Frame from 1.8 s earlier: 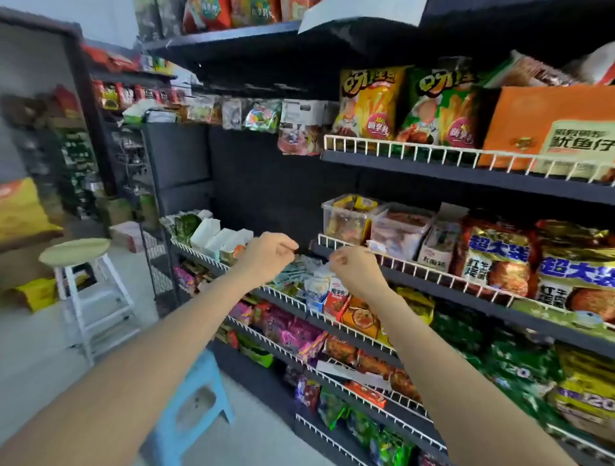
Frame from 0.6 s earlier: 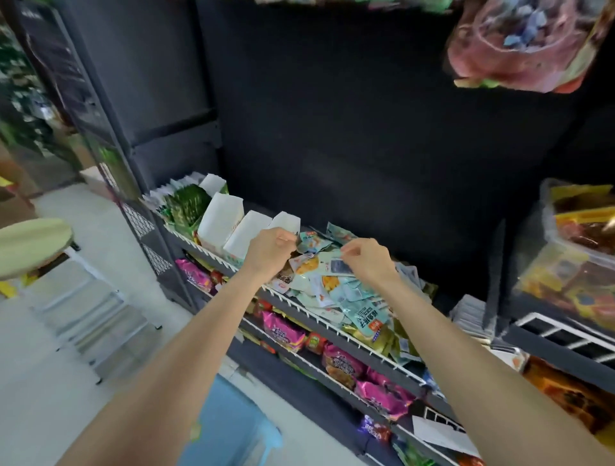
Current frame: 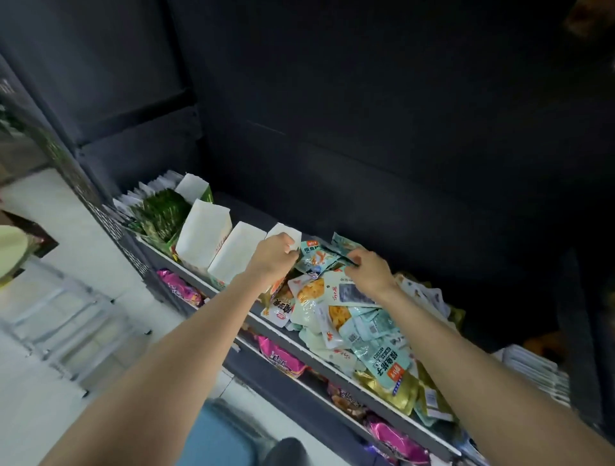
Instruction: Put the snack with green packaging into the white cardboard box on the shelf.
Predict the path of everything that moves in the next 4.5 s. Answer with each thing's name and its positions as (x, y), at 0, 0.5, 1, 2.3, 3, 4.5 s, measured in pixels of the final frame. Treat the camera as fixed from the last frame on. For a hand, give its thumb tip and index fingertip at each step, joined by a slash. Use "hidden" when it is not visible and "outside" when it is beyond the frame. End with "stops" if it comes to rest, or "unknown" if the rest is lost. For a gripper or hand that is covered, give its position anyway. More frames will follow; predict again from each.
mint green snack packet: (317, 258) (314, 255) (314, 259) (238, 243) (223, 257) (211, 275)
white snack packet with dark label: (350, 291) (370, 286) (350, 292) stops
left hand: (292, 249)/(292, 239) (289, 257)/(287, 217) (284, 244)/(292, 217) (216, 253)/(221, 235) (201, 251)/(208, 234) (279, 265)/(289, 252)
right hand: (346, 266)/(347, 254) (313, 262)/(325, 243) (296, 273)/(314, 251) (228, 257)/(261, 235) (223, 260)/(223, 257) (306, 277)/(322, 263)

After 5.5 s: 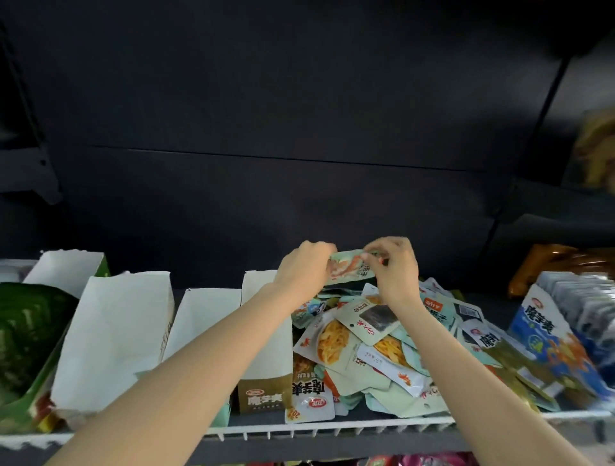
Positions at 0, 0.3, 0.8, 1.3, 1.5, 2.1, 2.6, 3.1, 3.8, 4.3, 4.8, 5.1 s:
mint green snack packet: (350, 266) (314, 263) (193, 305) (185, 347) (183, 355) (184, 355) (186, 356) (191, 382) (193, 385) stops
mint green snack packet: hidden hidden hidden hidden hidden hidden hidden hidden hidden (412, 308) (432, 318) (439, 284)
left hand: (328, 257)/(333, 259) (290, 261)/(289, 269) (167, 355)/(144, 277) (172, 373)/(163, 335) (170, 388)/(177, 329) (162, 383)/(165, 354) (172, 390)/(176, 348) (164, 385)/(174, 374) (232, 372)/(244, 361) (383, 337)/(380, 300) (396, 345)/(384, 307) (411, 303)/(407, 303)
right hand: (364, 252)/(364, 244) (334, 246)/(335, 244) (210, 276)/(203, 266) (192, 313)/(182, 307) (194, 317)/(181, 307) (195, 336)/(190, 325) (181, 331)/(170, 319) (193, 390)/(195, 376) (246, 364)/(246, 362) (411, 331)/(427, 303) (421, 337)/(444, 332) (437, 302)/(440, 307)

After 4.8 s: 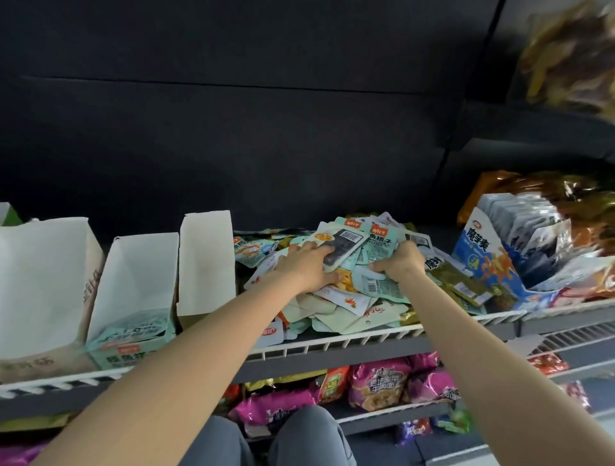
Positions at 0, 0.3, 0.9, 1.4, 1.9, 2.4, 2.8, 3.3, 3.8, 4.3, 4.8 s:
mint green snack packet: (379, 246) (378, 209) (146, 224) (136, 281) (131, 330) (131, 330) (131, 330) hidden hidden hidden hidden
mint green snack packet: (414, 290) (414, 290) (414, 290) (414, 290) (414, 290) (414, 290) (418, 286) (282, 237) (121, 270) (105, 307) (121, 336)
left hand: (343, 272)/(333, 240) (352, 229)/(351, 231) (131, 221)/(139, 205) (100, 290)/(113, 277) (124, 321)/(139, 313) (325, 277)/(320, 241) (338, 272)/(329, 244) (247, 215)/(236, 215) (107, 272)/(108, 234) (87, 300)/(91, 295) (112, 306)/(121, 305)
right hand: (368, 264)/(390, 258) (377, 226)/(379, 230) (166, 233)/(163, 231) (140, 283)/(144, 268) (161, 309)/(150, 301) (364, 292)/(368, 247) (396, 267)/(382, 253) (285, 246)/(295, 221) (150, 240)/(113, 216) (129, 302)/(116, 293) (150, 305)/(138, 305)

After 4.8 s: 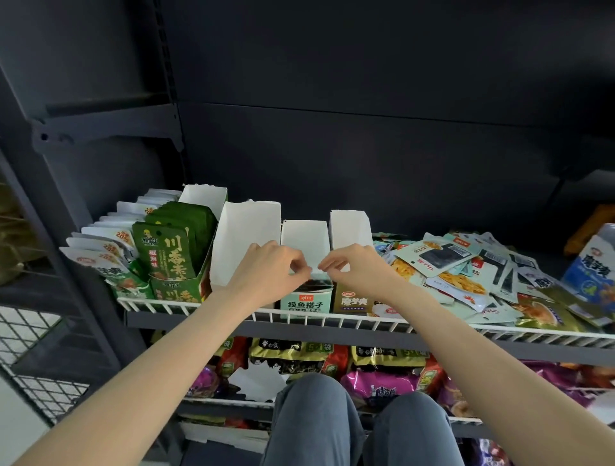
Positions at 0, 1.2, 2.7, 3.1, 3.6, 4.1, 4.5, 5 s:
mint green snack packet: hidden (426, 214) (305, 271) stops
mint green snack packet: hidden hidden hidden hidden (414, 247) (419, 215) (332, 202) (314, 236)
left hand: (312, 262)/(309, 264) (406, 205)/(416, 199) (309, 254)/(311, 253) (403, 239)/(401, 228) (397, 247)/(402, 242) (427, 237)/(421, 217) (313, 209)/(313, 209) (297, 230)/(300, 224)
right hand: (331, 267)/(318, 267) (418, 228)/(444, 198) (326, 259)/(316, 254) (410, 246)/(412, 227) (419, 251)/(421, 245) (422, 221)/(414, 217) (338, 210)/(337, 197) (325, 234)/(322, 227)

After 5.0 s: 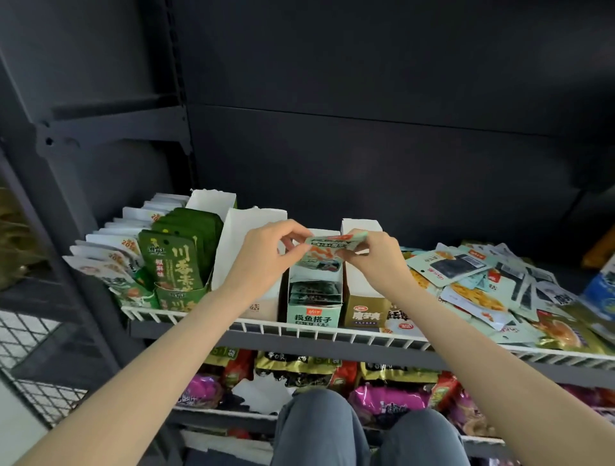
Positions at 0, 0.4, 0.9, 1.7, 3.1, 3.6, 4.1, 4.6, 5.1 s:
mint green snack packet: (327, 249) (316, 277) (309, 279) (309, 279) (309, 279) hidden hidden hidden hidden
mint green snack packet: hidden hidden hidden (424, 244) (313, 243) (314, 265) (310, 280) stops
white snack packet with dark label: (448, 266) (448, 266) (448, 266) (448, 266) (448, 266) (448, 266) (431, 260) (418, 255) (414, 254)
left hand: (310, 244)/(313, 237) (305, 269)/(308, 265) (405, 243)/(408, 238) (414, 232)/(419, 231) (298, 237)/(301, 232) (303, 253)/(309, 251) (400, 248)/(402, 245) (425, 273)/(419, 262) (430, 265)/(426, 277)
right hand: (338, 247)/(335, 238) (334, 267)/(327, 271) (417, 250)/(408, 243) (429, 263)/(443, 238) (335, 240)/(327, 236) (330, 261)/(323, 257) (423, 257)/(412, 248) (462, 282)/(471, 262) (477, 269)/(471, 271)

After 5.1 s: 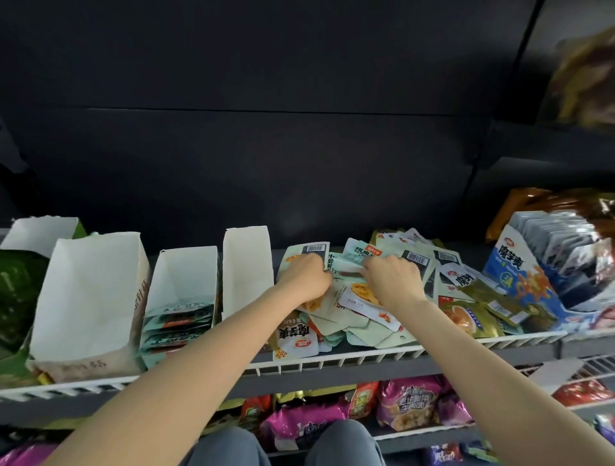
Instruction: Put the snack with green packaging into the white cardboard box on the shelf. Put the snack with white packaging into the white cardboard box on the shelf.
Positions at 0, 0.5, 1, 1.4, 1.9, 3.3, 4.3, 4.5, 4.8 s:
mint green snack packet: (356, 258) (299, 221) (152, 242) (161, 279) (172, 315) hidden hidden hidden hidden
mint green snack packet: hidden hidden (341, 276) (341, 276) (341, 276) (261, 238) (159, 309) stops
white snack packet with dark label: (306, 259) (297, 270) stops
left hand: (326, 268)/(321, 282) (281, 226)/(277, 222) (122, 246)/(130, 236) (146, 281)/(148, 274) (178, 287)/(183, 288) (247, 229)/(246, 226) (172, 283)/(184, 269) (249, 268)/(258, 259) (333, 284)/(321, 263)
right hand: (374, 265)/(370, 267) (312, 245)/(318, 231) (201, 265)/(196, 264) (178, 280)/(173, 266) (228, 279)/(206, 276) (278, 245)/(276, 239) (203, 287)/(197, 282) (277, 268)/(268, 263) (358, 293)/(383, 263)

